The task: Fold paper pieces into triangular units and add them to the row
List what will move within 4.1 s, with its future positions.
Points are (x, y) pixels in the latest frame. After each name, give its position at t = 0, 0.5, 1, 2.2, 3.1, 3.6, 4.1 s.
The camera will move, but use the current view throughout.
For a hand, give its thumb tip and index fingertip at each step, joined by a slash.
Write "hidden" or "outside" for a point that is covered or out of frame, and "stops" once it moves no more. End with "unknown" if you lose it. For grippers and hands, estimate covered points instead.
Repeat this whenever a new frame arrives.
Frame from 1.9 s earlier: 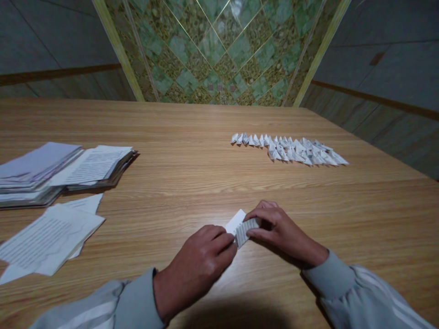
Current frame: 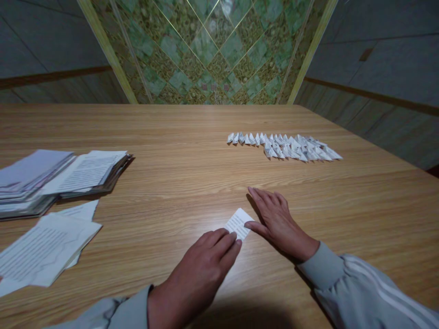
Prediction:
left hand: (233, 259)/(243, 244) (230, 262)/(242, 247) (229, 259)/(241, 249) (234, 237)/(233, 239) (229, 233)/(221, 235) (227, 229)/(220, 232) (229, 230)/(225, 227)
right hand: (245, 222)/(246, 190) (251, 212)/(246, 190) (234, 239)/(233, 230) (247, 223)/(236, 214) (238, 232)/(243, 235) (239, 229)/(243, 233) (240, 233)/(242, 229)

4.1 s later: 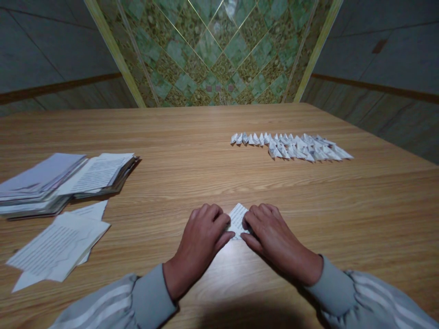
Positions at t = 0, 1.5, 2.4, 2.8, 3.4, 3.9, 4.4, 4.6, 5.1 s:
small printed paper piece: (237, 222) (238, 219) (236, 227) (240, 231) (239, 230) stops
left hand: (233, 232)/(229, 229) (224, 225)/(225, 225) (237, 258)/(241, 246) (236, 265)/(245, 249) (235, 265)/(245, 247) (233, 262)/(249, 247) (232, 260)/(249, 247) (232, 263)/(248, 245) (234, 266)/(249, 246)
right hand: (243, 235)/(246, 231) (243, 226)/(246, 230) (244, 237)/(247, 241) (252, 241)/(252, 238) (244, 231)/(249, 225) (244, 230)/(248, 225) (244, 228)/(249, 227) (244, 228)/(249, 227) (246, 226)/(248, 219)

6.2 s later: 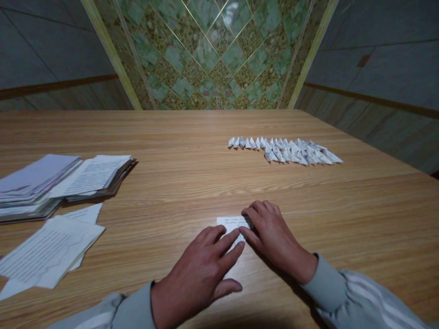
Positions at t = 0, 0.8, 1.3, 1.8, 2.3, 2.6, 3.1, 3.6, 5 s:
small printed paper piece: (235, 228) (236, 232) (238, 232) (238, 233) (238, 232) (238, 232) (238, 233) (240, 238) (240, 239)
left hand: (243, 293)/(245, 245) (245, 286)/(246, 248) (242, 282)/(246, 250) (242, 282)/(247, 250) (242, 281)/(246, 250) (240, 279)/(246, 251) (238, 271)/(246, 252) (234, 235)/(238, 223) (233, 241)/(234, 239)
right hand: (242, 227)/(243, 220) (242, 228)/(244, 224) (243, 220)/(245, 222) (244, 226)/(250, 224) (245, 221)/(249, 228) (245, 224)/(247, 228) (243, 224)/(247, 226) (241, 228)/(245, 227) (246, 238)/(241, 235)

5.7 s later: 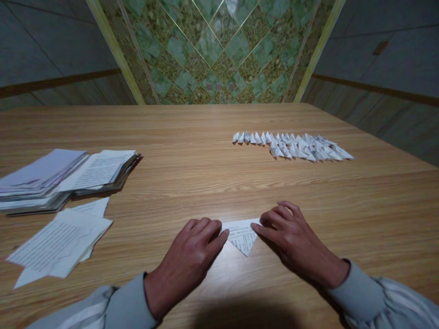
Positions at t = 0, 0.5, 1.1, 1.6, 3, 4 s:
small printed paper piece: (242, 235) (241, 234) (243, 235) (240, 235) (239, 220) (238, 219)
left hand: (221, 243)/(228, 235) (219, 243)/(227, 235) (222, 233)/(231, 231) (233, 238)/(231, 231) (233, 235)/(228, 234) (229, 223)/(223, 226)
right hand: (262, 233)/(249, 229) (259, 246)/(250, 232) (260, 241)/(255, 233) (244, 238)/(244, 223) (247, 227)/(250, 230) (250, 221)/(256, 222)

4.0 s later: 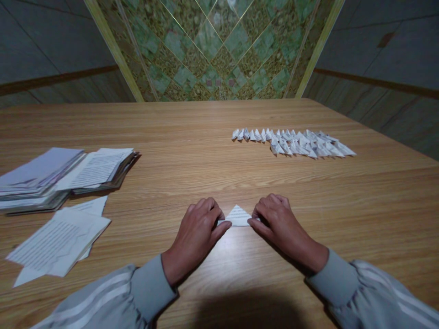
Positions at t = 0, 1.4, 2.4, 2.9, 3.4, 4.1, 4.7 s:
left hand: (228, 221)/(222, 224) (235, 239)/(240, 228) (229, 216)/(227, 219) (233, 218)/(235, 222) (226, 204)/(222, 217) (244, 222)/(237, 219) (237, 223)/(231, 209)
right hand: (249, 220)/(255, 221) (253, 236)/(246, 232) (239, 222)/(246, 219) (238, 220)/(243, 224) (245, 220)/(250, 227) (234, 232)/(236, 224) (243, 221)/(239, 210)

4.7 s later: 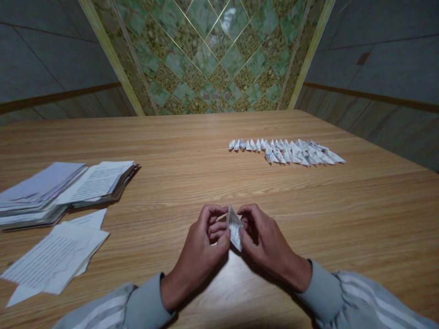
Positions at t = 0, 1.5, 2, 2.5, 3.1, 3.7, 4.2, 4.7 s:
small printed paper piece: (234, 228) (232, 248) (233, 232) (235, 237) (238, 232) (237, 234) (243, 235) (237, 221)
left hand: (234, 231)/(228, 218) (232, 242)/(240, 244) (227, 226)/(233, 224) (234, 227)/(233, 235) (233, 226)/(227, 223) (235, 226)/(233, 235) (239, 233)/(234, 238) (235, 225)/(229, 231)
right hand: (240, 229)/(236, 219) (233, 227)/(232, 227) (238, 218)/(240, 221) (234, 224)/(237, 230) (237, 219)/(242, 225) (236, 224)/(241, 229) (242, 217)/(247, 228) (232, 234)/(235, 233)

